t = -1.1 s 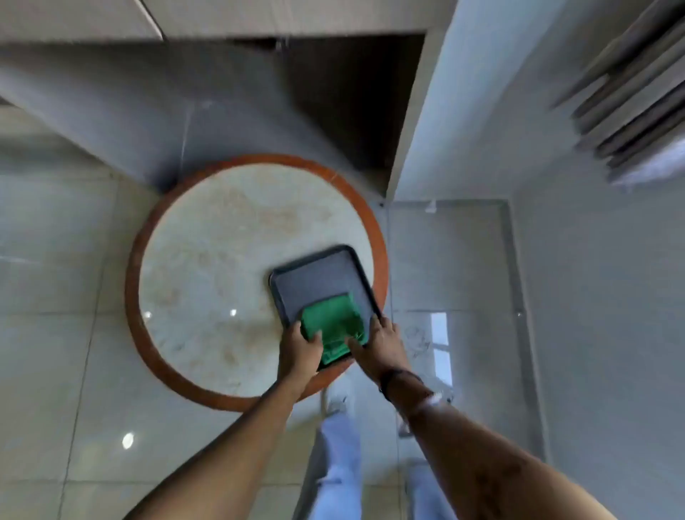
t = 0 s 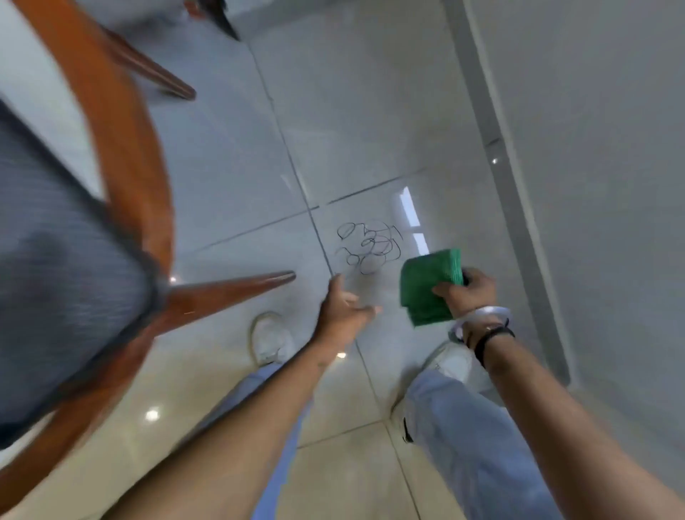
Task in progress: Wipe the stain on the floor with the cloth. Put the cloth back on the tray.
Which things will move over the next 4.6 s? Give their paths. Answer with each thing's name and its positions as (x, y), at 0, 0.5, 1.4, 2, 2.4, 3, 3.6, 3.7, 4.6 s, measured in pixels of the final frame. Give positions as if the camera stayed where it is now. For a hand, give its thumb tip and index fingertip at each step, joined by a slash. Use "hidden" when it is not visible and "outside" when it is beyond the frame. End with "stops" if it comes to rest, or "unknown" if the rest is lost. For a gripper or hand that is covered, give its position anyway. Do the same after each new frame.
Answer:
green folded cloth: (431, 286) (380, 261) (373, 244) (393, 259) (379, 270) (350, 229) (347, 267) (375, 268) (45, 314)
left hand: (371, 307)/(341, 276) (327, 296)/(309, 243) (329, 295)/(309, 243) (313, 284)/(309, 242) (313, 282)/(308, 240) (314, 289)/(307, 237) (315, 289)/(308, 238) (313, 283)/(310, 239) (25, 354)/(21, 322)
right hand: (436, 284)/(438, 276) (359, 289)/(382, 261) (360, 285)/(378, 257) (372, 275)/(392, 252) (369, 287)/(381, 262) (339, 266)/(349, 239) (366, 284)/(363, 273) (390, 282)/(389, 278) (60, 335)/(77, 269)

